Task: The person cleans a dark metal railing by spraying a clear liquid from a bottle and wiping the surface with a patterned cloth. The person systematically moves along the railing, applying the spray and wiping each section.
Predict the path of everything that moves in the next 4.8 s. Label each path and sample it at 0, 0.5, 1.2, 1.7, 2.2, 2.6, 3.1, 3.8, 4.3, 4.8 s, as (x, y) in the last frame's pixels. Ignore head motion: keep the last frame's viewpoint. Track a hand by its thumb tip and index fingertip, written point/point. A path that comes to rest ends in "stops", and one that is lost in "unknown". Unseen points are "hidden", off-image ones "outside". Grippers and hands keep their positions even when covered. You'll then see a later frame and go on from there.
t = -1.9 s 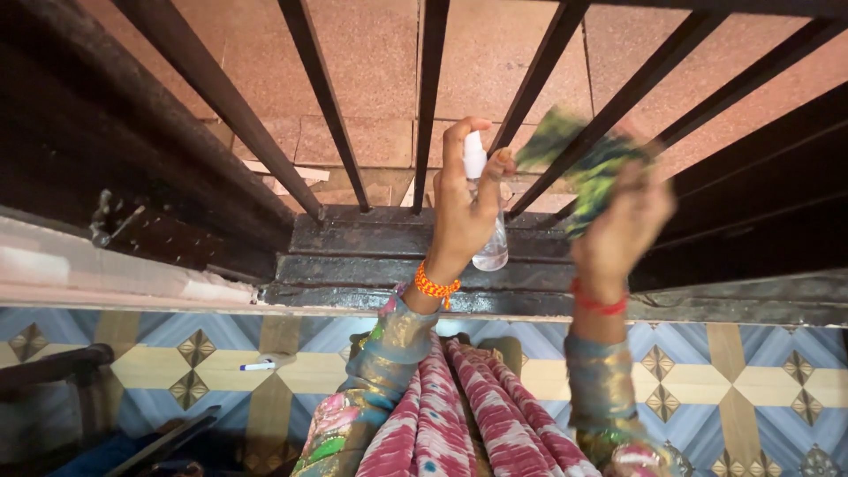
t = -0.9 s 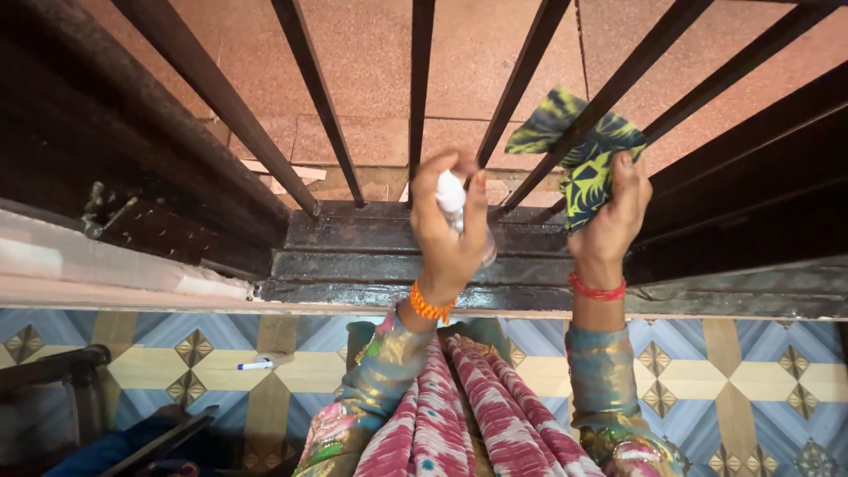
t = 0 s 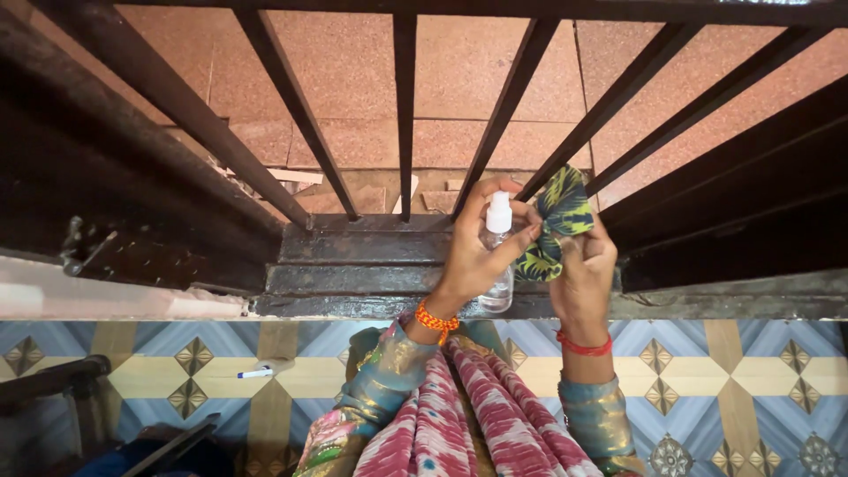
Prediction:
clear spray bottle with white nozzle: (497, 252) (493, 247) (477, 242) (491, 248) (495, 227) (511, 205) (517, 191) stops
green and navy patterned cloth: (556, 223) (563, 225) (564, 240) (578, 260) (615, 246) (605, 182) (705, 121) (582, 218) (677, 109) (551, 215)
left hand: (533, 232)/(520, 188) (535, 226)/(514, 183) (515, 212)/(490, 172) (540, 231)/(524, 172) (541, 202)/(525, 151) (547, 175)/(533, 132) (554, 161)/(541, 122) (557, 159)/(543, 120) (563, 156)/(547, 118) (552, 153)/(540, 114)
right hand: (562, 233)/(563, 208) (565, 226)/(564, 215) (563, 264)/(581, 232) (576, 258)/(597, 226) (646, 228)/(638, 243) (648, 167)/(655, 148) (833, 31)/outside (614, 205)/(613, 186) (636, 137)/(713, 110) (546, 222)/(562, 188)

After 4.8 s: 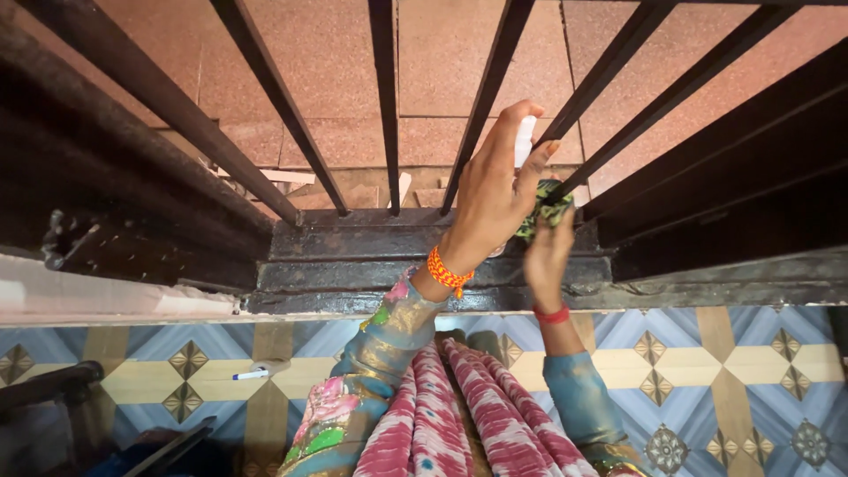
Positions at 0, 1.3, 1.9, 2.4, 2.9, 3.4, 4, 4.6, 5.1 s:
green and navy patterned cloth: (546, 208) (600, 175) (684, 96) (543, 210) (692, 85) (577, 176) (579, 174) (585, 157) (572, 176)
right hand: (541, 215)/(556, 181) (665, 167)/(623, 144) (767, 75)/(802, 7) (559, 200)/(561, 177) (798, 46)/(766, 19) (624, 155)/(604, 136) (630, 161)/(608, 145) (625, 139)/(633, 96) (618, 156)/(616, 127)

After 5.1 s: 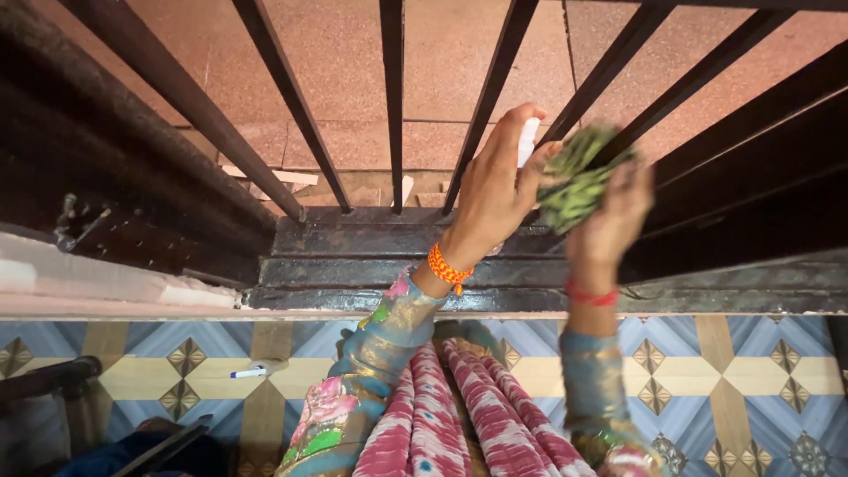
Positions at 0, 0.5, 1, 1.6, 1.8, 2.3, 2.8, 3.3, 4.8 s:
green and navy patterned cloth: (578, 179) (641, 115) (564, 200) (804, 91) (743, 126) (633, 188) (820, 107) (711, 158) (817, 102)
right hand: (624, 159)/(622, 131) (664, 127)/(724, 85) (589, 196)/(598, 164) (736, 139)/(784, 86) (685, 163)/(718, 117) (602, 214)/(613, 179) outside (685, 169)/(740, 103) (829, 58)/outside

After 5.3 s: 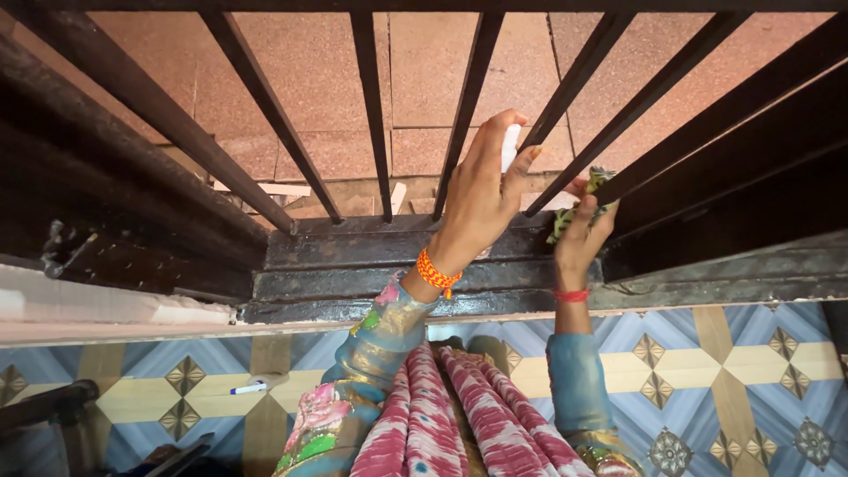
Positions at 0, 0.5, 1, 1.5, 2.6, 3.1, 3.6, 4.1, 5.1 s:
green and navy patterned cloth: (580, 205) (598, 217) (613, 235) (638, 241) (752, 80) (668, 152) (561, 215) (710, 96) (640, 168)
right hand: (593, 195)/(595, 173) (618, 200)/(645, 164) (650, 229)/(667, 191) (673, 229)/(653, 227) (820, 72)/(847, 26) (669, 154)/(662, 131) (582, 211)/(584, 196) (794, 52)/(781, 31) (674, 151)/(707, 121)

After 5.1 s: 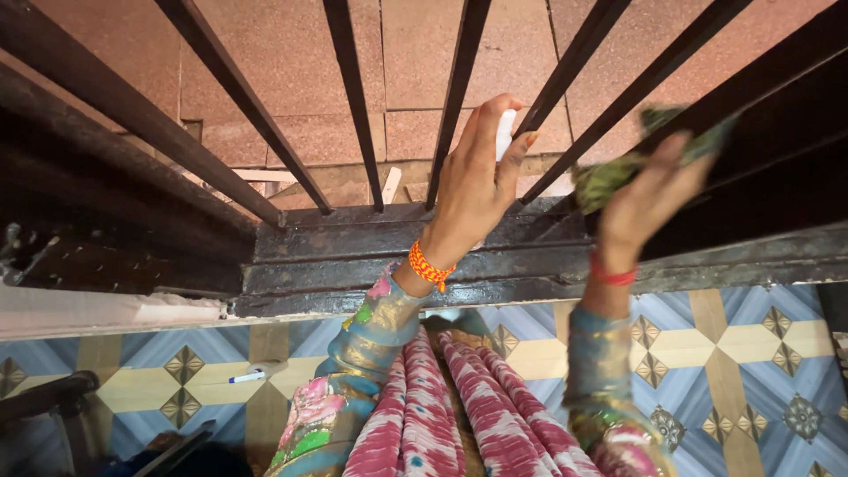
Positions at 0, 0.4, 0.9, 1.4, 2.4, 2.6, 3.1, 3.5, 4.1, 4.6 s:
green and navy patterned cloth: (643, 159) (695, 123) (563, 201) (550, 216) (702, 115) (650, 151) (568, 205) (545, 222) (677, 138) (563, 213)
right hand: (680, 141)/(715, 109) (811, 53)/outside (606, 167)/(612, 153) (572, 201)/(588, 184) (738, 80)/(751, 47) (678, 121)/(681, 98) (598, 171)/(599, 164) (587, 175)/(585, 171) (810, 13)/outside (615, 153)/(609, 149)

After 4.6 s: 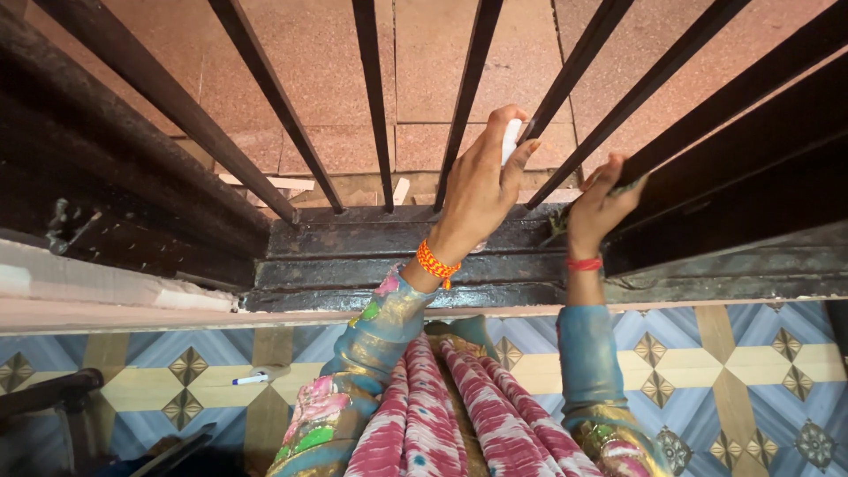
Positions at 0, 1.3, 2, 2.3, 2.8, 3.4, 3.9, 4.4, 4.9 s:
green and navy patterned cloth: (567, 217) (616, 191) (547, 234) (695, 152) (615, 192) (547, 232) (726, 109) (635, 166) (549, 231)
right hand: (619, 160)/(613, 157) (702, 117)/(734, 91) (603, 171)/(600, 166) (804, 54)/(794, 55) (716, 106)/(724, 84) (587, 185)/(582, 185) (811, 43)/(819, 27) (697, 123)/(725, 95) (596, 186)/(609, 171)

